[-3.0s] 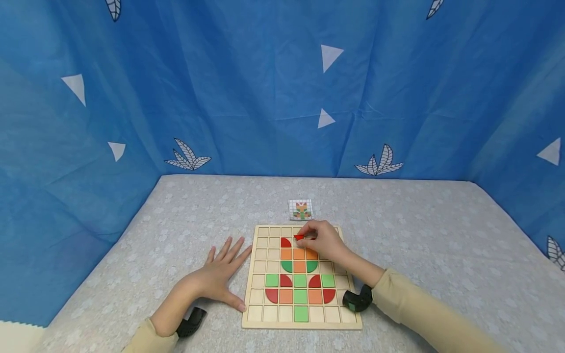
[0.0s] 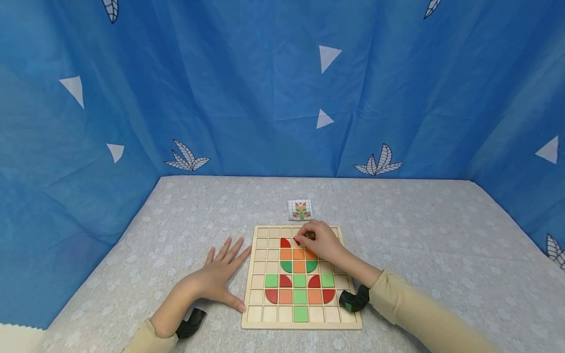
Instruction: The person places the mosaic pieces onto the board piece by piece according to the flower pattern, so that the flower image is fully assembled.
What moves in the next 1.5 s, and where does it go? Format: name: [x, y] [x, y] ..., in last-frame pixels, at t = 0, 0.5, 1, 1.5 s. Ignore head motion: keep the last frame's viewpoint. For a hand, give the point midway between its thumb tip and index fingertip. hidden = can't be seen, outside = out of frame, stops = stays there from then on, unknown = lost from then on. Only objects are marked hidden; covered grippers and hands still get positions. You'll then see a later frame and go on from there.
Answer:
right hand: [296, 242] [296, 241] [296, 241] [320, 237]

